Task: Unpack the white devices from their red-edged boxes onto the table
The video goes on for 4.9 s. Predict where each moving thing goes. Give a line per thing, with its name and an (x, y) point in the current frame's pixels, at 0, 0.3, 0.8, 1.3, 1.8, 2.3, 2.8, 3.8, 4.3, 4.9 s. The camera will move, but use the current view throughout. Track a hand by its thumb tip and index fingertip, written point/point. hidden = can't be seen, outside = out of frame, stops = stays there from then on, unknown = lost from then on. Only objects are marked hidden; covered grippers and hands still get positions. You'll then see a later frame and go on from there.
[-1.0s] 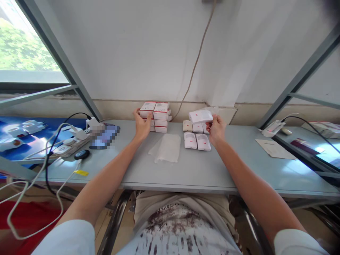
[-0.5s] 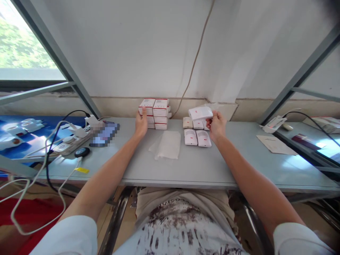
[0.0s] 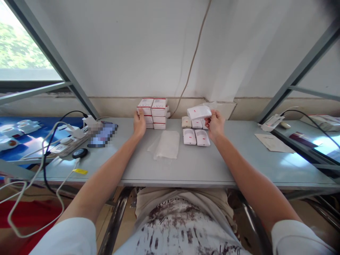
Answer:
white device in a clear plastic sleeve: (199, 113) (199, 113) (198, 114) (198, 114) (189, 118) (177, 124) (178, 124) (175, 123) (178, 122) (200, 112)
left hand: (139, 108)/(143, 110) (139, 108)/(143, 110) (138, 108)/(142, 111) (137, 108)/(142, 110) (163, 120)/(156, 105) (181, 133)/(175, 115) (180, 132)/(175, 117) (178, 131)/(174, 115) (179, 130)/(176, 115) (173, 142)/(162, 137)
right hand: (212, 108)/(209, 115) (211, 107)/(209, 116) (211, 108)/(209, 115) (211, 107)/(208, 115) (200, 109)/(200, 117) (184, 117)/(185, 124) (187, 117)/(189, 124) (183, 120)/(186, 126) (189, 114)/(192, 125) (214, 107)/(211, 117)

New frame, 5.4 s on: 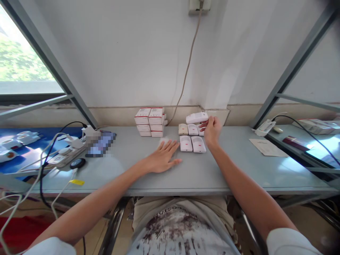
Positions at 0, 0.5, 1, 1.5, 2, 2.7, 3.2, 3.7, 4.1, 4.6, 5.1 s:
white device in a clear plastic sleeve: (197, 118) (203, 113) (216, 134) (211, 145) stops
left hand: (182, 160)/(181, 144) (179, 156)/(177, 143) (180, 157)/(178, 144) (179, 156)/(177, 144) (180, 147)/(179, 138) (170, 133)/(164, 138) (162, 134)/(157, 137) (159, 132)/(163, 132) (156, 131)/(161, 134) (156, 134)/(159, 138) (161, 126)/(163, 133)
right hand: (211, 114)/(207, 122) (218, 108)/(214, 115) (219, 126)/(219, 127) (211, 135)/(215, 137) (209, 131)/(214, 134) (216, 120)/(218, 124) (214, 127)/(218, 128) (220, 126)/(218, 123) (224, 128)/(221, 122) (219, 129)/(215, 129) (222, 122)/(219, 124)

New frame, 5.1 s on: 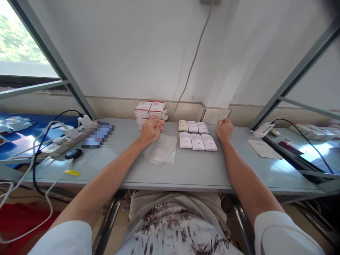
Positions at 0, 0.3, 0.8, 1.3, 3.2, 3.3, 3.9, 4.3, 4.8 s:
left hand: (161, 121)/(163, 128) (157, 121)/(156, 129) (162, 123)/(156, 128) (157, 125)/(151, 128) (159, 123)/(168, 122) (158, 127)/(164, 131) (163, 121)/(168, 119) (158, 126)/(165, 130) (158, 130)/(163, 133)

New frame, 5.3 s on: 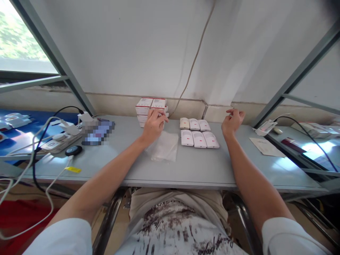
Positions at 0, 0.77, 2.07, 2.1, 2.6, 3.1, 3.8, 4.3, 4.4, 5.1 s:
white device in a clear plastic sleeve: (211, 140) (211, 140) hidden hidden hidden (216, 141) (197, 120) (193, 123) (192, 125) (191, 126)
left hand: (160, 120)/(167, 123) (162, 123)/(166, 129) (177, 139)/(166, 143) (177, 140)/(166, 143) (176, 142)/(167, 143) (172, 136)/(168, 141) (177, 127)/(176, 129) (177, 127)/(177, 129) (176, 128)/(178, 129) (178, 129)/(181, 128)

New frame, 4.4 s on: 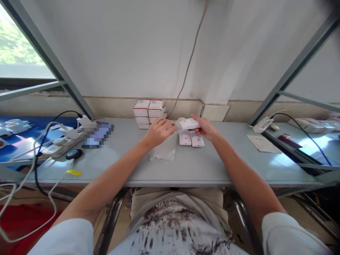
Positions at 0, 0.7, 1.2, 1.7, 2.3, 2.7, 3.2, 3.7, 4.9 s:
white device in a clear plastic sleeve: (189, 125) (188, 126) (187, 127) (187, 127) (188, 124) (189, 125) (186, 125) (181, 125) (173, 123)
left hand: (174, 128)/(175, 130) (175, 130)/(178, 129) (174, 126)/(175, 127) (174, 126)/(174, 127) (175, 128)/(177, 127) (173, 129)/(178, 130) (176, 128)/(178, 125) (180, 133)/(181, 121) (168, 115)/(178, 122)
right hand: (190, 115)/(193, 122) (188, 117)/(194, 124) (186, 117)/(191, 125) (187, 117)/(191, 125) (189, 116)/(195, 122) (190, 118)/(192, 123) (186, 115)/(192, 123) (185, 116)/(188, 123) (178, 123)/(182, 116)

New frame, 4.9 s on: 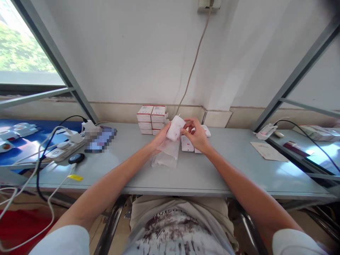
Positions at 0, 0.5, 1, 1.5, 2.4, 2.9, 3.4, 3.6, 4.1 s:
white device in a clear plastic sleeve: (176, 129) (176, 132) (175, 134) (174, 138) (178, 138) (177, 135) (177, 132) (177, 133) (178, 135)
left hand: (171, 120)/(181, 128) (173, 122)/(183, 130) (174, 122)/(184, 132) (174, 123)/(184, 130) (175, 129)/(185, 136) (175, 128)/(185, 134) (174, 124)/(182, 132) (175, 125)/(183, 134) (176, 126)/(184, 140)
right hand: (181, 129)/(184, 122) (184, 128)/(181, 124) (185, 127)/(185, 130) (185, 127)/(185, 130) (192, 121)/(193, 125) (194, 119)/(195, 123) (187, 123)/(189, 125) stops

